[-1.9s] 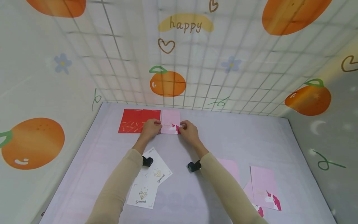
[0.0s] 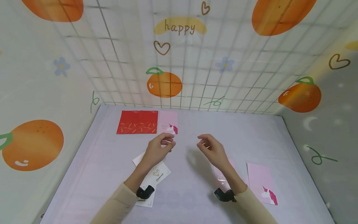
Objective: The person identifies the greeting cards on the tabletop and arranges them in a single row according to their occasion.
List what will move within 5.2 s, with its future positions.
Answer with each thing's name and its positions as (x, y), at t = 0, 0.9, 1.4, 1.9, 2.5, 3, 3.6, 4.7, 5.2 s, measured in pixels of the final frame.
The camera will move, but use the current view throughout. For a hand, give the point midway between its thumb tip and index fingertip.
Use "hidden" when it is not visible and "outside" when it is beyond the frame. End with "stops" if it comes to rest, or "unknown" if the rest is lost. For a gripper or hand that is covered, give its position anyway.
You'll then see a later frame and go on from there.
pink unicorn greeting card: (223, 177) (223, 177) (223, 177) (223, 177) (223, 177) (223, 177) (224, 171) (225, 168) (222, 161)
left hand: (173, 140) (189, 148) (201, 154) (210, 157) (213, 161) (213, 162) (213, 162) (215, 164) (212, 167)
right hand: (196, 141) (218, 149) (230, 153) (234, 159) (232, 163) (231, 164) (232, 161) (235, 158) (236, 153)

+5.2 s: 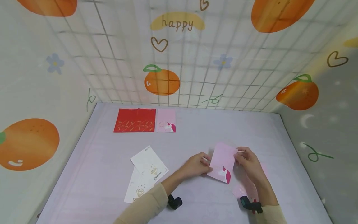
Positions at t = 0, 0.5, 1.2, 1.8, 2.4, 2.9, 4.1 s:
pink unicorn greeting card: (222, 162) (219, 159) (209, 145) (203, 139) (191, 125) (186, 119) (185, 120)
left hand: (210, 165) (206, 162) (198, 150) (192, 144) (181, 130) (177, 123) (177, 125)
right hand: (234, 151) (231, 148) (217, 152) (211, 145) (200, 130) (194, 123) (192, 125)

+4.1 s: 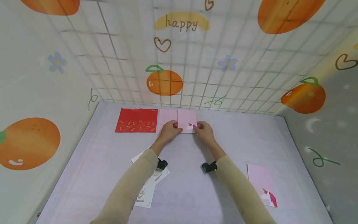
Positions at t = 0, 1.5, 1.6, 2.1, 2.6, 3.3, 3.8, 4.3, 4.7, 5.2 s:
left hand: (179, 126) (183, 134) (183, 137) (184, 147) (188, 151) (215, 161) (237, 165) (249, 171) stops
right hand: (195, 126) (205, 133) (207, 135) (215, 145) (222, 151) (253, 159) (269, 167) (267, 170) stops

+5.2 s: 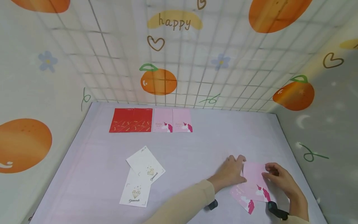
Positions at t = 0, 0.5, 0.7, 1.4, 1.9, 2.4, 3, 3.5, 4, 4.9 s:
pink unicorn greeting card: (256, 181) (256, 181) (257, 181) (250, 171) (240, 163) (218, 151) (201, 143) (199, 143) (203, 131) (202, 118)
left hand: (243, 170) (244, 169) (244, 168) (238, 167) (227, 161) (206, 151) (190, 144) (187, 144) (189, 137) (192, 125)
right hand: (261, 169) (263, 168) (265, 167) (262, 160) (251, 154) (231, 146) (211, 150) (208, 150) (212, 139) (209, 124)

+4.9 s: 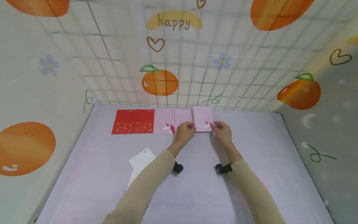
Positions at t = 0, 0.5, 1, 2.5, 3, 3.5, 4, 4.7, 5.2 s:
left hand: (194, 126) (194, 127) (194, 128) (187, 142) (183, 153) (186, 156) (200, 157) (230, 161) (247, 170)
right hand: (212, 124) (212, 126) (212, 126) (218, 140) (215, 152) (218, 156) (231, 161) (257, 169) (263, 180)

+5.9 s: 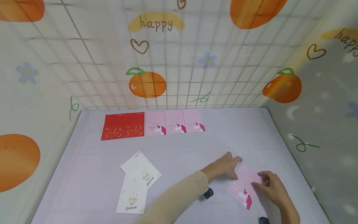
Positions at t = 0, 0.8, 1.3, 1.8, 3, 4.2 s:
pink unicorn greeting card: (244, 186) (244, 185) (243, 185) (236, 174) (185, 162) (179, 163)
left hand: (239, 169) (237, 173) (236, 173) (231, 169) (190, 171) (180, 166)
right hand: (253, 178) (255, 174) (255, 171) (249, 160) (201, 142) (195, 139)

